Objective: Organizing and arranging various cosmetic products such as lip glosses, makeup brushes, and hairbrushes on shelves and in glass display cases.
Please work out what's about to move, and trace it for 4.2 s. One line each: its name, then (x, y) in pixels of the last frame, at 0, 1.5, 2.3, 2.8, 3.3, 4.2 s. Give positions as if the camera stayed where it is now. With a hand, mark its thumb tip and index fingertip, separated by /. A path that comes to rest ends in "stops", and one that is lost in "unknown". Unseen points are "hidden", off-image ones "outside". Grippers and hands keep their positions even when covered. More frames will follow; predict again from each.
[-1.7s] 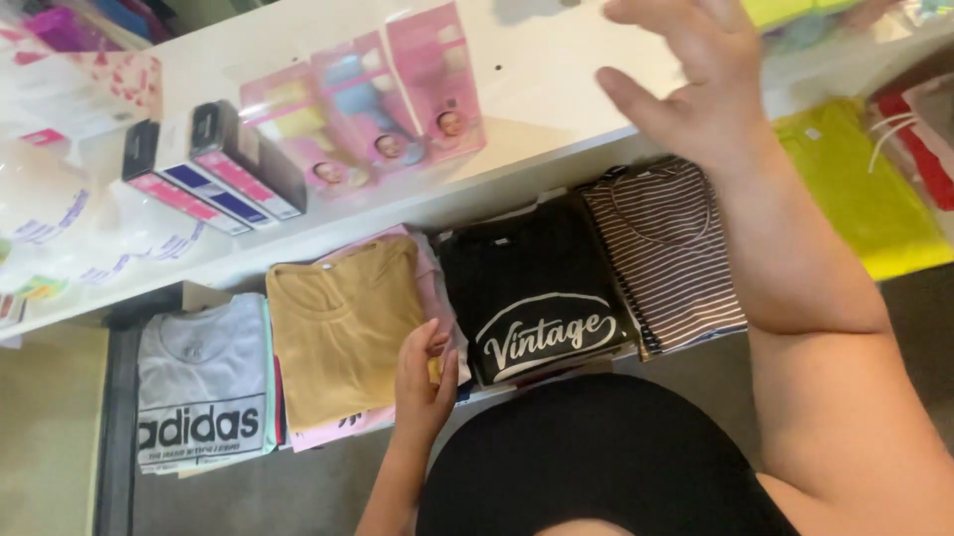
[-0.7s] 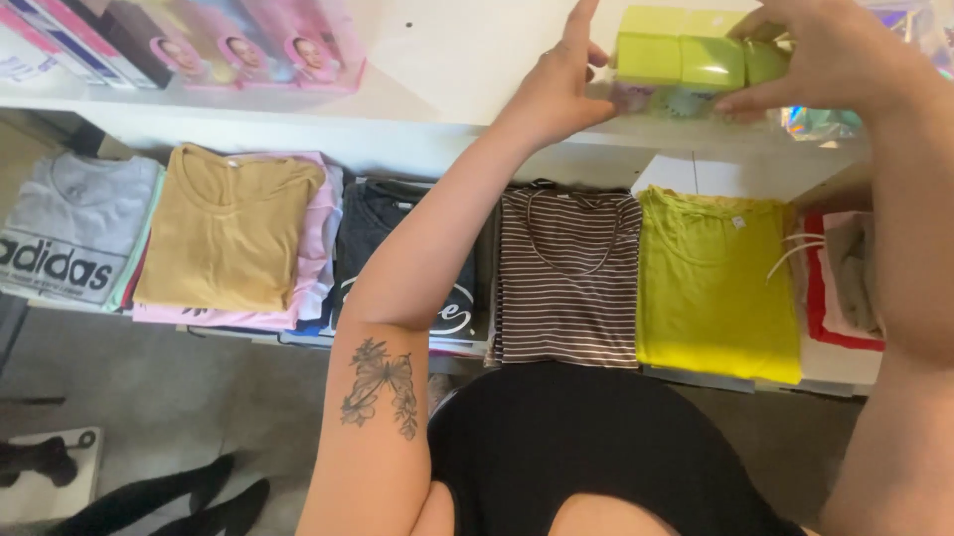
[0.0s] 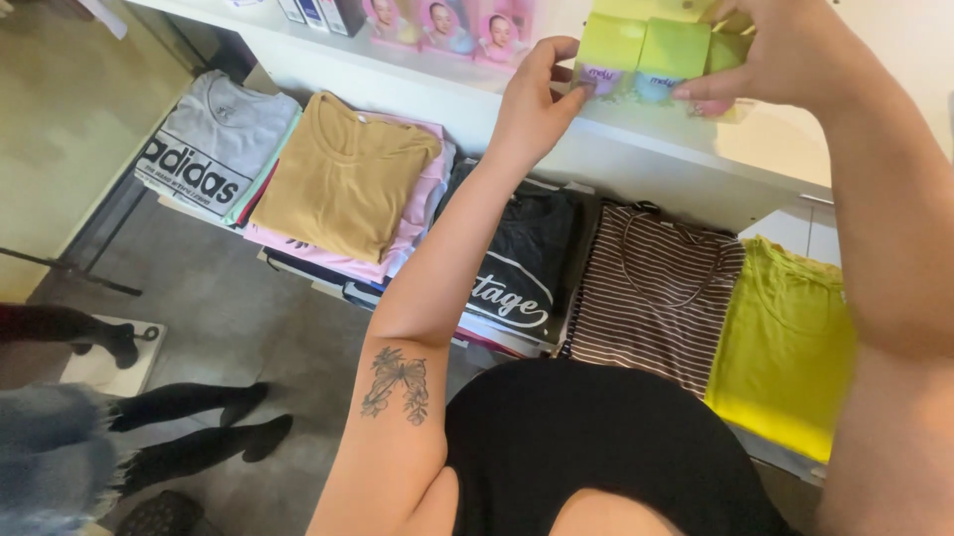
set of lime green sponge boxes: (660, 63) (620, 61) (614, 63) (620, 65) (623, 58) (623, 58)
left hand: (585, 89)/(579, 52) (516, 135)/(508, 109) (511, 139)/(502, 114) (514, 144)/(507, 118) (533, 186)/(531, 165) outside
right hand: (679, 105)/(707, 28) (646, 111)/(680, 37) (641, 110)/(675, 34) (632, 100)/(669, 111) unknown

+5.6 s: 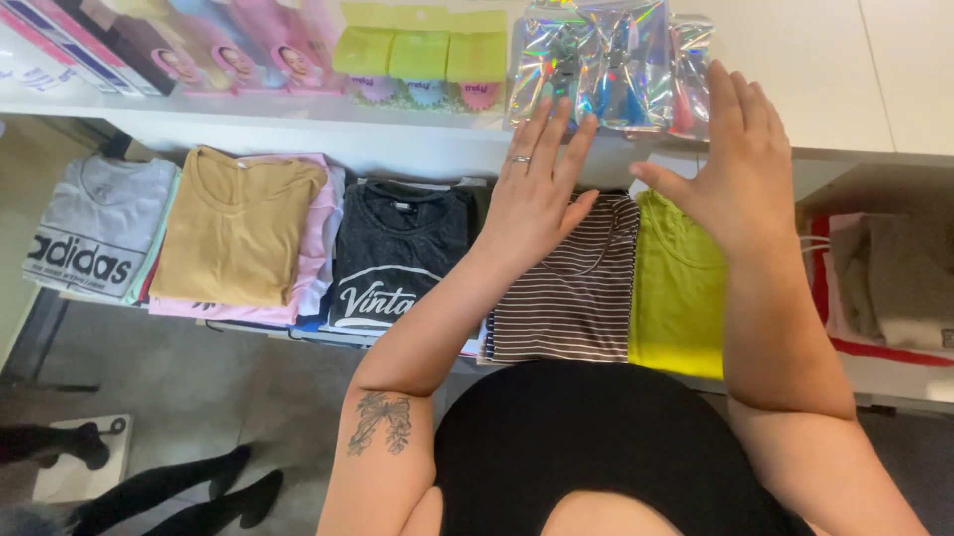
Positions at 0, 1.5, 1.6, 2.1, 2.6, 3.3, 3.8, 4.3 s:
holographic makeup brush packs: hidden outside (920, 73) (808, 73) (808, 76) (816, 81) (822, 73) (822, 73)
left hand: (599, 187)/(594, 123) (879, 163)/(936, 142) (836, 162)/(892, 140) (741, 160)/(770, 138) (788, 183)/(818, 145) (792, 191)/(825, 149) (793, 293)/(826, 263) (786, 305)/(812, 274)
right hand: (634, 168)/(718, 67) outside (907, 173)/(928, 132) (791, 173)/(811, 128) (845, 158)/(859, 135) (869, 163)/(882, 148) outside outside

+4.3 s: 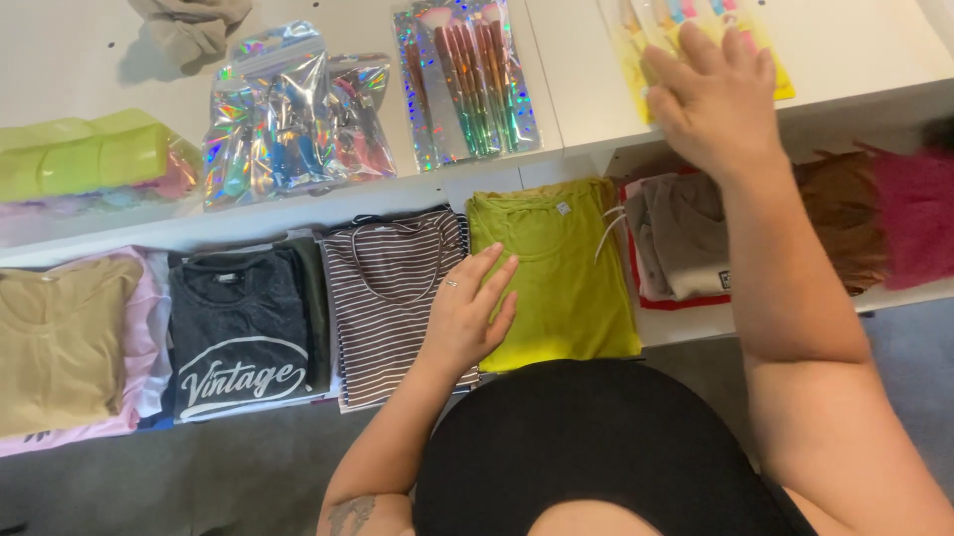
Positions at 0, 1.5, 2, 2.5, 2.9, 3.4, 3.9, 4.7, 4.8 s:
yellow eyebrow razor packs: (698, 48) (604, 48) stops
blue hairbrush in clear bag: hidden outside outside outside (754, 1) (753, 9) outside stops
left hand: (513, 293)/(514, 262) (871, 191)/(903, 164) outside (777, 93)/(792, 50) (775, 101)/(789, 56) (784, 120)/(809, 73) stops
right hand: (654, 84)/(648, 44) outside outside (848, 61)/(842, 24) (880, 60)/(885, 20) (879, 91)/(897, 49) (881, 87)/(900, 48) (873, 93)/(894, 51) (876, 92)/(896, 51)

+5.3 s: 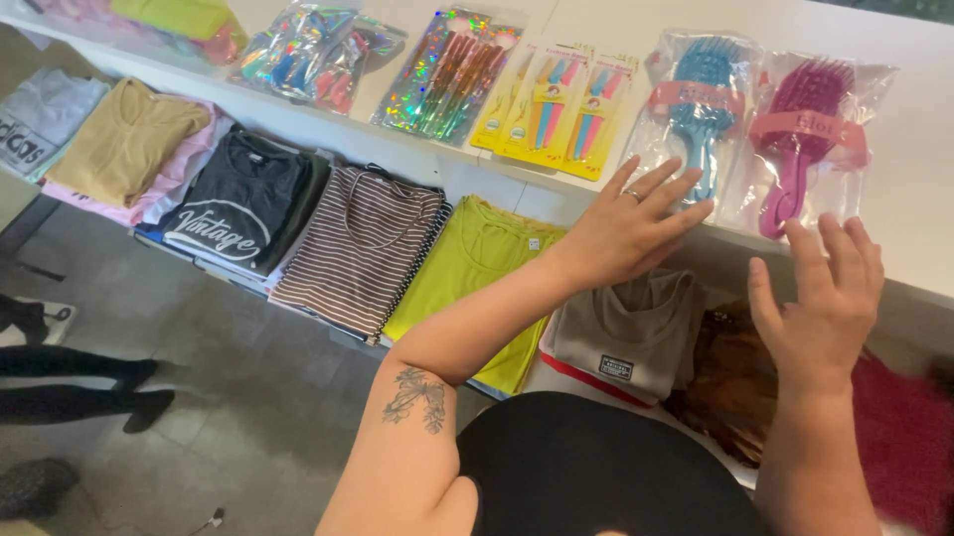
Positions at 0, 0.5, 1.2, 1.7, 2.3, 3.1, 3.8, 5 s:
left hand: (684, 241)/(712, 206) (516, 352)/(515, 347) (189, 455)/(190, 453) (89, 424)/(86, 424) outside outside outside outside
right hand: (764, 257)/(795, 226) (635, 353)/(626, 337) (246, 391)/(230, 380) (78, 328)/(83, 329) outside outside outside outside

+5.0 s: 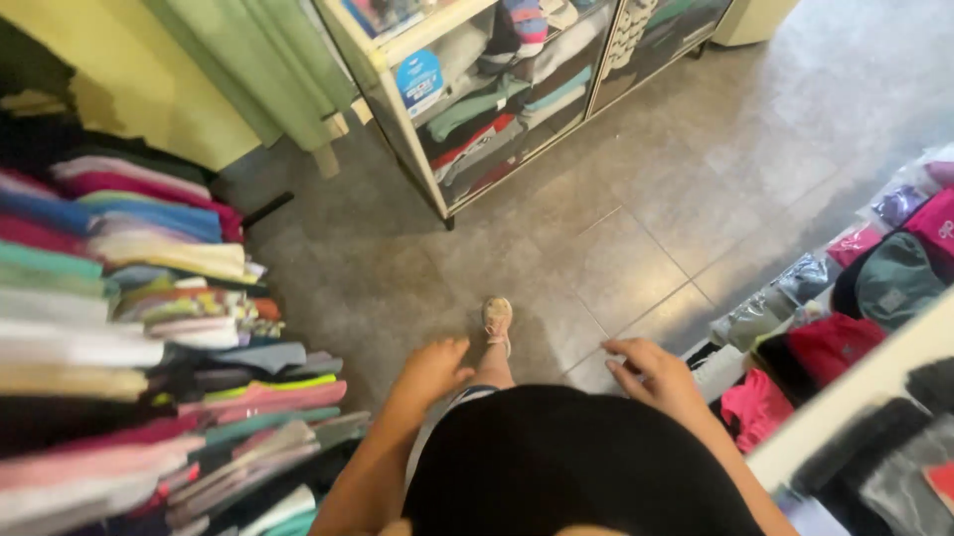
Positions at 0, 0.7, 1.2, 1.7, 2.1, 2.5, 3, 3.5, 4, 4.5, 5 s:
coral red lip gloss tube: hidden outside outside outside outside outside outside outside (951, 105) outside outside
left hand: (474, 371)/(467, 344) outside/(532, 7) outside outside outside outside outside outside outside/(947, 112) outside outside
right hand: (611, 363)/(604, 343) (609, 42)/(610, 21) outside outside outside outside outside (685, 7)/(698, 7) (951, 102)/outside outside outside

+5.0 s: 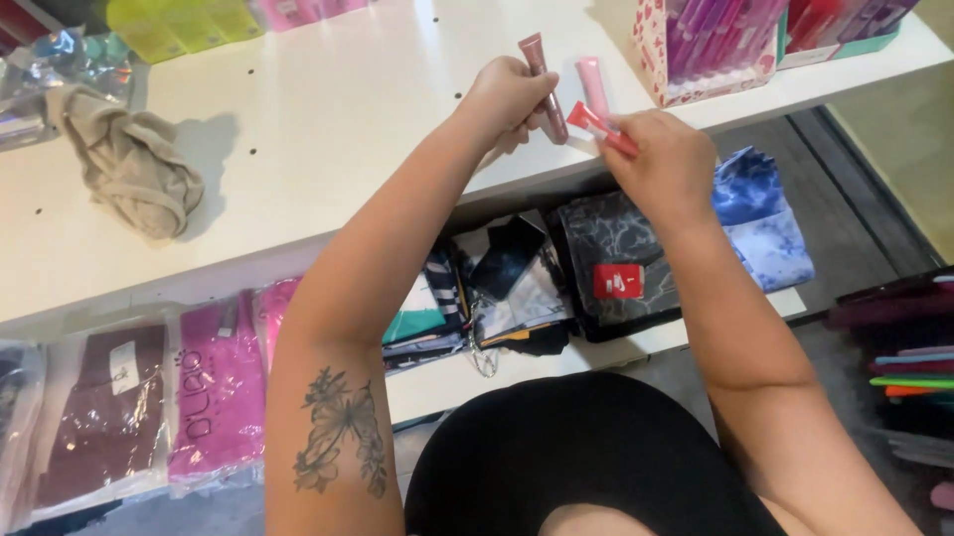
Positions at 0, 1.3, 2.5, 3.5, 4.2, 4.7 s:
brownish rose lip gloss tube: (544, 89) (609, 83) stops
coral red lip gloss tube: (601, 130) (924, 83) (452, 101) stops
heart-patterned display box of pink and purple glosses: (708, 45) (708, 45) (708, 22) outside outside outside
teal display box of red and purple glosses: (842, 27) (842, 27) (829, 17) outside (917, 78) (716, 49)
left hand: (550, 81)/(545, 110) (603, 125)/(581, 98) (645, 109)/outside (693, 100)/outside (688, 37)/outside (649, 113)/outside
right hand: (604, 143)/(610, 130) (829, 81)/(904, 72) (737, 66)/outside (892, 100)/outside (799, 146)/outside (633, 105)/(808, 47)

